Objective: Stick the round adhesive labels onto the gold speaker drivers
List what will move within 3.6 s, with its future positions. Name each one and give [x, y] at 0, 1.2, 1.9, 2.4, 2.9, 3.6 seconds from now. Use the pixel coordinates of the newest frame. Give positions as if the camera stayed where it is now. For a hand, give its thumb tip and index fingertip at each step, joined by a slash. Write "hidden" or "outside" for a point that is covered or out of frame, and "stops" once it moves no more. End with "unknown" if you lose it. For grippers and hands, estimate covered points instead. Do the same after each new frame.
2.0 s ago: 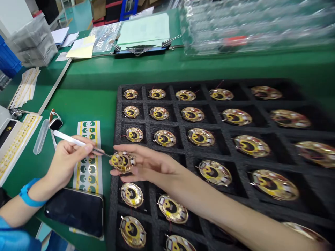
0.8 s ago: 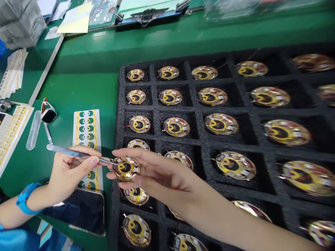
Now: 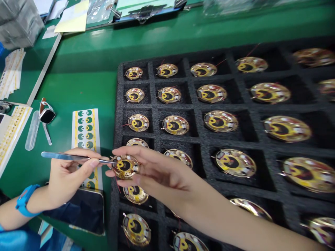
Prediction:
metal tweezers: [77, 158] [76, 195] [68, 182] [64, 150] [66, 149] [68, 148]
gold speaker driver: [126, 167] [130, 169] [127, 170] [159, 124] outside hidden
gold speaker driver: outside outside outside outside outside [334, 92]
left hand: [99, 159]/[100, 158] [102, 182]/[125, 179] [93, 178]/[99, 174] [74, 153]/[76, 155] unknown
right hand: [124, 177]/[110, 157] [119, 175]/[116, 164] [125, 169]/[114, 164] [177, 162]/[161, 145] outside [329, 84]/[325, 100]

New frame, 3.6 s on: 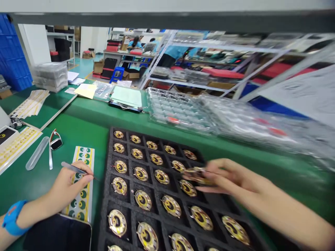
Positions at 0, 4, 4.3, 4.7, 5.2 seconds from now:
metal tweezers: [80, 171] [83, 163] [71, 148] stops
gold speaker driver: [196, 174] hidden [130, 183] [125, 184] [125, 183]
left hand: [91, 174]/[93, 178] [96, 166]/[89, 166] [84, 152]/[80, 152] [84, 152]/[81, 152] [84, 151]/[83, 151]

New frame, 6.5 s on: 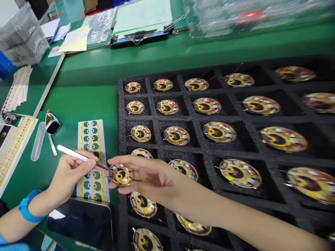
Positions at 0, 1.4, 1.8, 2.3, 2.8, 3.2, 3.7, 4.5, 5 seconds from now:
metal tweezers: [84, 158] [82, 160] [81, 160] [79, 161] [76, 167] [78, 210] [79, 211] [56, 156] [62, 147]
gold speaker driver: [121, 175] [123, 172] [123, 171] [122, 171] [121, 170] [124, 170] [130, 176] [227, 111] outside
left hand: [97, 160]/[98, 161] [96, 162]/[97, 160] [96, 162]/[97, 161] [96, 162]/[96, 161] [97, 167]/[102, 166] [102, 187]/[121, 187] [97, 198]/[102, 199] [77, 151]/[78, 147] [78, 146]/[79, 145]
right hand: [122, 182]/[105, 165] [122, 180]/[108, 163] [122, 181]/[107, 163] [123, 186]/[106, 164] [120, 187]/[106, 164] [119, 182]/[112, 164] [120, 175]/[121, 174] [223, 109]/[199, 93] outside/[323, 108]

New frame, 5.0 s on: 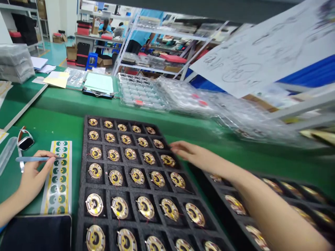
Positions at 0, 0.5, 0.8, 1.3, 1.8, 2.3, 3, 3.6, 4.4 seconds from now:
metal tweezers: [39, 159] [38, 162] [44, 162] [56, 175] [59, 176] [52, 160] [47, 147] [45, 157] [58, 166]
sheet of round adhesive labels: [58, 185] [58, 185] [58, 185] [58, 185] [58, 185] [58, 185] [58, 185] [66, 180] [68, 178]
gold speaker driver: [158, 144] [155, 133] [85, 173] [83, 178] [84, 180] [90, 170] [90, 169] [90, 166] [83, 181]
left hand: [55, 158]/[55, 159] [54, 160]/[56, 161] [56, 163]/[56, 162] [69, 177]/[70, 176] [73, 180]/[74, 179] [63, 160]/[61, 159] [59, 153]/[58, 152] [47, 156]/[49, 157] [71, 168]/[67, 171]
right hand: [164, 149]/[162, 148] [145, 131]/[151, 136] [81, 172]/[75, 162] [81, 186]/[70, 175] [81, 188]/[70, 176] [82, 172]/[82, 168] [82, 171]/[83, 167] [85, 170]/[82, 162] [82, 189]/[72, 172]

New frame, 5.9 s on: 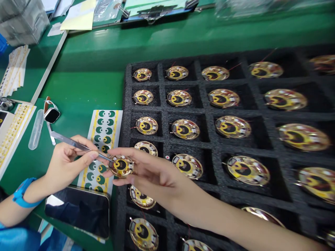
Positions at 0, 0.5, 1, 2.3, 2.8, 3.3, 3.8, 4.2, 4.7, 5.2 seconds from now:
metal tweezers: [81, 146] [78, 153] [86, 212] [71, 139] [90, 146] [71, 131] [76, 146] [79, 161] [78, 148] [63, 122]
gold speaker driver: hidden [121, 165] [128, 168] hidden outside outside outside outside outside hidden
gold speaker driver: [323, 64] [323, 64] [323, 64] [323, 64] [315, 59] [160, 112] [119, 157] [119, 159] [122, 159] [129, 156]
left hand: [102, 153]/[96, 154] [98, 159]/[100, 158] [97, 191]/[109, 192] [89, 145]/[89, 147] [96, 150]/[102, 154] [77, 127]/[82, 139] [89, 151]/[91, 151] [101, 167]/[107, 169] [94, 153]/[93, 153] [78, 124]/[75, 124]

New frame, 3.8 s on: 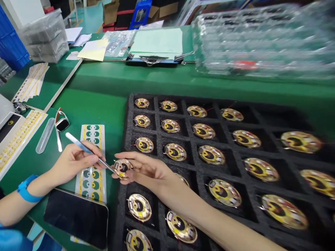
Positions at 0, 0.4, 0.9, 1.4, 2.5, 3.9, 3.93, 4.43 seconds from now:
metal tweezers: [90, 152] [90, 166] [90, 155] [77, 130] [78, 137] [95, 152] stops
sheet of round adhesive labels: [91, 174] [91, 174] [91, 174] [91, 174] [92, 172] [97, 168] stops
gold speaker driver: [123, 168] [123, 170] [126, 170] [132, 169] [131, 169] [121, 183] stops
left hand: [102, 157]/[102, 159] [109, 175]/[114, 176] [104, 161]/[102, 161] [89, 134]/[86, 134] [86, 145]/[86, 146] [111, 161]/[108, 163] [111, 161]/[108, 163] [114, 162]/[110, 163]
right hand: [120, 171]/[113, 158] [121, 174]/[112, 160] [120, 179]/[115, 165] [119, 174]/[118, 163] [118, 171]/[118, 162] [118, 194]/[103, 171] [118, 195]/[103, 171] [121, 193]/[106, 170]

